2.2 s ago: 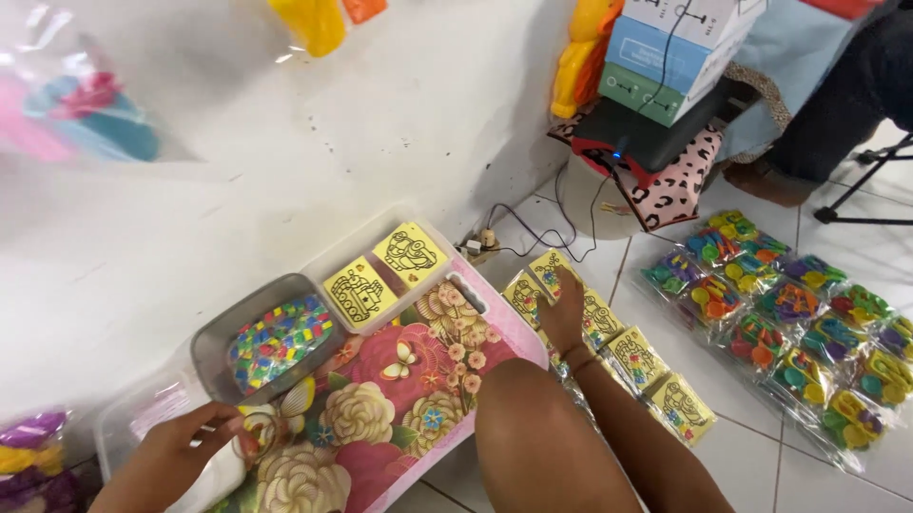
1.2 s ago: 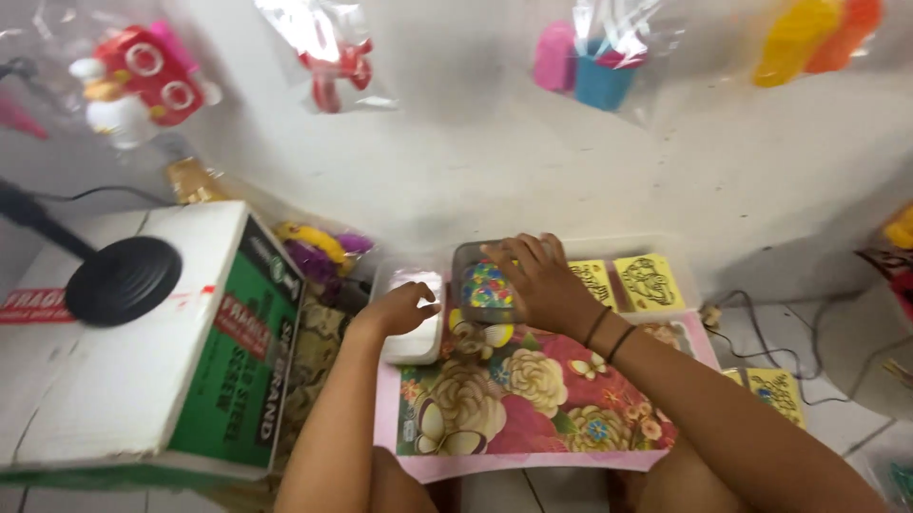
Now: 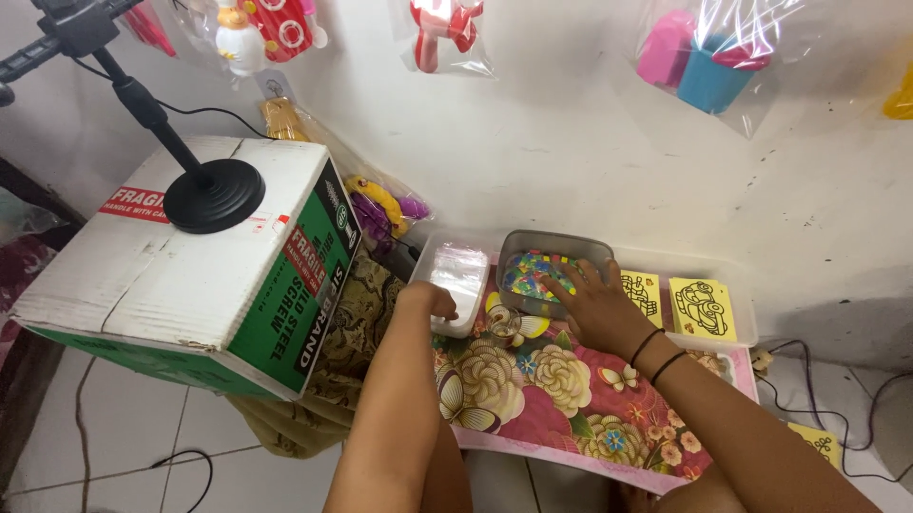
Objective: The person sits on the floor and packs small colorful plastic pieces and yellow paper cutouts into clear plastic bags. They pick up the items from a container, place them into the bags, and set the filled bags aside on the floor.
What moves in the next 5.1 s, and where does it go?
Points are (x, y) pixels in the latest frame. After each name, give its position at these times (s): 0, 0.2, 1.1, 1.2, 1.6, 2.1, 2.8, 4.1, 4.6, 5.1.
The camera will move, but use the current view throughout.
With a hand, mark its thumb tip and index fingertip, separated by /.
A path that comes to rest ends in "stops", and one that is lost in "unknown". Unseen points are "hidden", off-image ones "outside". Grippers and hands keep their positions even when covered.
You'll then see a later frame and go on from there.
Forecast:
clear plastic bag: hidden hidden (477, 264) (496, 253) (570, 261) (578, 290) (576, 280) (558, 317) (568, 293) (559, 305)
left hand: (451, 318)/(445, 316) (451, 318)/(443, 315) (469, 262)/(469, 264) (481, 257)/(481, 259) (545, 277)/(553, 276) (560, 308)/(567, 307) (569, 297)/(563, 276) (554, 316)/(542, 333) (557, 275)/(538, 308) (567, 286)/(556, 312)
right hand: (573, 315)/(546, 276) (575, 318)/(546, 276) (562, 316)/(562, 303) (555, 306)/(556, 300) (620, 243)/(578, 271) (593, 269)/(591, 269) (605, 259)/(606, 255) (620, 279)/(597, 298) (609, 285)/(584, 305) (596, 304)/(563, 305)

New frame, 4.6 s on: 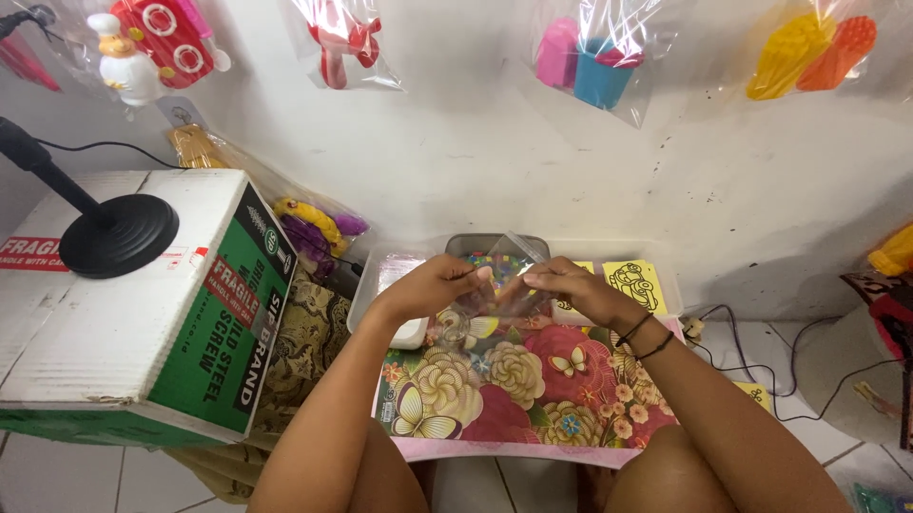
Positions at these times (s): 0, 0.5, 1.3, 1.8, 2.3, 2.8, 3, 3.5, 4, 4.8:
clear plastic bag: (499, 288) (493, 301) (495, 300) (498, 305) (500, 309) (502, 307) (507, 307) (506, 307) (501, 307) (491, 298)
yellow card with car drawing: (635, 286) (635, 286) (635, 286) (635, 286) (635, 286) (635, 286) (635, 286) (637, 272) (639, 249) (579, 280)
left hand: (488, 272)/(474, 306) (497, 282)/(493, 307) (487, 263)/(482, 297) (497, 308)/(495, 293) (487, 281)/(471, 304) (477, 294)/(463, 302) (479, 292)/(464, 300) (477, 292)/(464, 300) (468, 291)/(456, 299) (457, 290)/(435, 298)
right hand: (534, 275)/(516, 298) (526, 294)/(498, 300) (519, 311)/(500, 330) (524, 299)/(490, 293) (568, 258)/(538, 292) (616, 296)/(628, 274) (621, 308)/(627, 281) (626, 293)/(626, 271) (651, 267)/(650, 260) (591, 279)/(558, 246)

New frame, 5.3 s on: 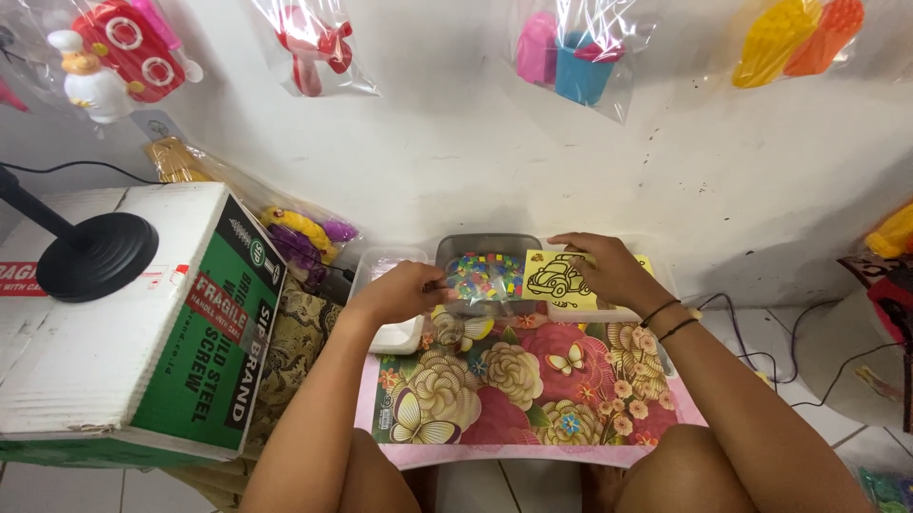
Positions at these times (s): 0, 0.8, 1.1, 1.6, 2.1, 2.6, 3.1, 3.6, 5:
clear plastic bag: (482, 299) (478, 299) (477, 299) (479, 298) (484, 302) (483, 312) (484, 295) (485, 294) (436, 303)
yellow card with car drawing: (559, 279) (529, 271) (527, 274) (519, 290) (509, 297) (493, 309) (489, 278) (475, 288) (404, 307)
left hand: (447, 295)/(431, 307) (447, 297)/(437, 306) (450, 294)/(438, 305) (449, 295)/(436, 306) (456, 300)/(445, 307) (475, 306)/(466, 313) (462, 288)/(453, 298) (465, 287)/(455, 297) (440, 291)/(432, 290)
right hand: (577, 262)/(551, 242) (556, 252)/(530, 219) (554, 257)/(528, 226) (546, 272)/(516, 239) (540, 279)/(506, 243) (523, 291)/(490, 255) (550, 248)/(539, 223) (529, 265)/(515, 258) (532, 297)/(528, 291)

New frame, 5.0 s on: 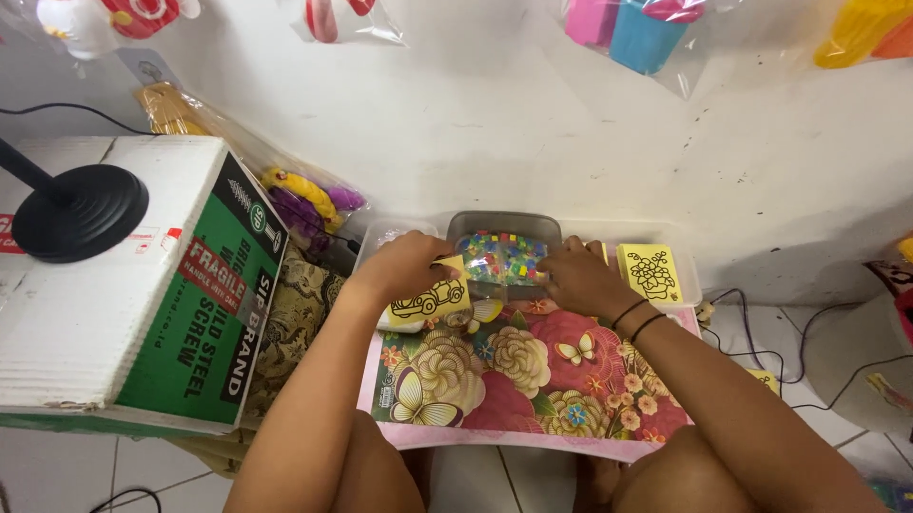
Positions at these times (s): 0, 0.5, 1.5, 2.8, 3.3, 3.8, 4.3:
clear plastic bag: (449, 285) (453, 286) (457, 287) (488, 298) (498, 303) (512, 300) (513, 301)
yellow card with car drawing: (431, 294) (436, 292) (439, 293) (469, 309) (481, 314) (494, 305) (495, 306)
small bunch of colorful plastic pieces: hidden (524, 260) (541, 244) (535, 261) (524, 277) (508, 280) (505, 277)
left hand: (455, 272)/(445, 270) (456, 271)/(455, 267) (457, 279)/(451, 273) (491, 286)/(477, 284) (505, 294)/(493, 288) (487, 290)/(478, 287) (487, 288)/(481, 289)
right hand: (547, 282)/(542, 275) (518, 306)/(534, 295) (537, 261)/(536, 220) (517, 280)/(521, 260) (509, 292)/(514, 280) (514, 285)/(531, 281) (522, 281)/(519, 276)

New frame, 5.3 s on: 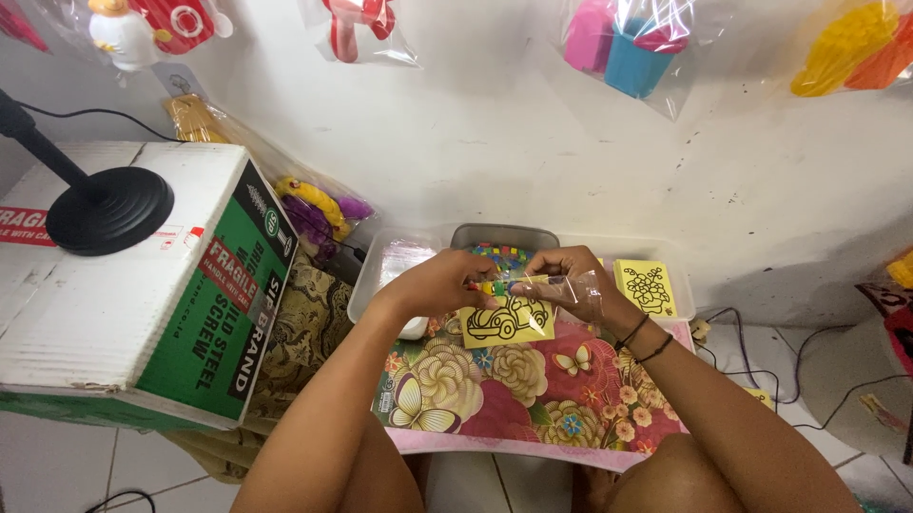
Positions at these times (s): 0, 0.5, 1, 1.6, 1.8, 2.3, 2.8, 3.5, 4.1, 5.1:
clear plastic bag: (524, 309) (515, 301) (490, 258) (489, 258) (490, 260) (492, 263) (495, 265) (495, 262) (489, 259) (524, 287)
yellow card with car drawing: (508, 316) (499, 309) (473, 266) (472, 264) (475, 267) (476, 271) (479, 272) (481, 269) (474, 267) (511, 295)
small bunch of colorful plastic pieces: (492, 288) (493, 275) (461, 242) (463, 241) (466, 243) (469, 247) (472, 249) (473, 246) (461, 242) (497, 267)
left hand: (493, 305)/(489, 292) (486, 288)/(481, 284) (452, 251)/(452, 250) (454, 251)/(453, 249) (458, 254)/(456, 251) (462, 257)/(461, 251) (466, 259)/(465, 253) (466, 258)/(463, 251) (456, 253)/(452, 250) (491, 275)/(483, 287)
right hand: (518, 287)/(525, 282) (515, 275)/(526, 285) (569, 275)/(557, 263) (487, 336)/(465, 315) (492, 346)/(471, 319) (488, 332)/(469, 325) (483, 326)/(474, 325) (485, 315)/(479, 311) (542, 257)/(539, 251) (553, 266)/(548, 251)

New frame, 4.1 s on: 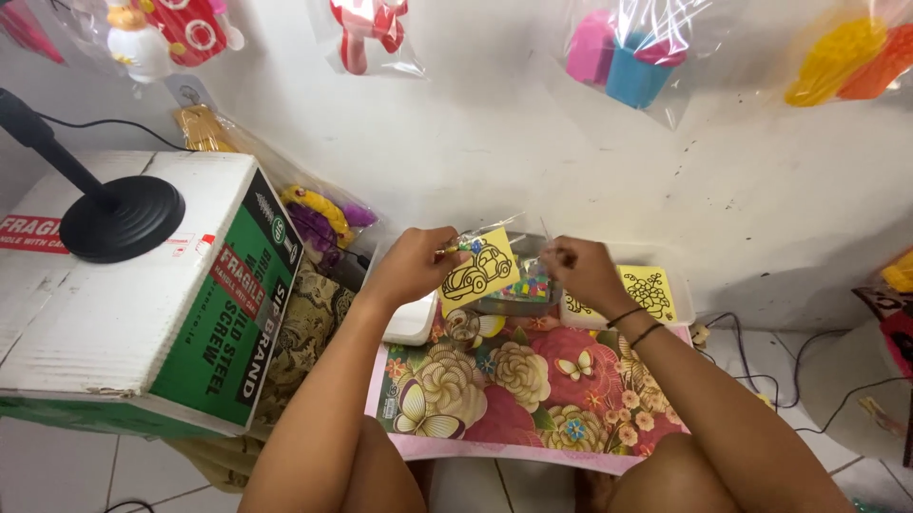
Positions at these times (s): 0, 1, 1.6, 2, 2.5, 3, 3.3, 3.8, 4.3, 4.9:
clear plastic bag: (492, 264) (527, 290) (531, 293) (527, 289) (525, 284) (523, 261) (556, 256) (549, 271) (534, 268) (540, 287)
yellow card with car drawing: (478, 271) (515, 299) (516, 299) (512, 294) (513, 287) (513, 271) (546, 272) (548, 289) (534, 271) (541, 290)
small bunch of colorful plastic pieces: (465, 247) (501, 271) (507, 274) (500, 268) (498, 265) (490, 256) (525, 270) (526, 304) (515, 279) (520, 302)
left hand: (460, 258)/(456, 255) (495, 279)/(487, 291) (505, 299)/(501, 279) (500, 293)/(497, 273) (500, 288)/(496, 269) (504, 276)/(495, 258) (520, 279)/(512, 272) (515, 252)/(505, 212) (498, 247)/(508, 237) (521, 268)/(518, 247)
right hand: (545, 261)/(542, 256) (555, 270)/(551, 255) (545, 283)/(537, 271) (547, 277)/(539, 271) (569, 253)/(529, 266) (577, 269)/(559, 207) (575, 247)/(607, 182) (565, 257)/(597, 179) (556, 247)/(557, 230) (554, 252)/(558, 267)

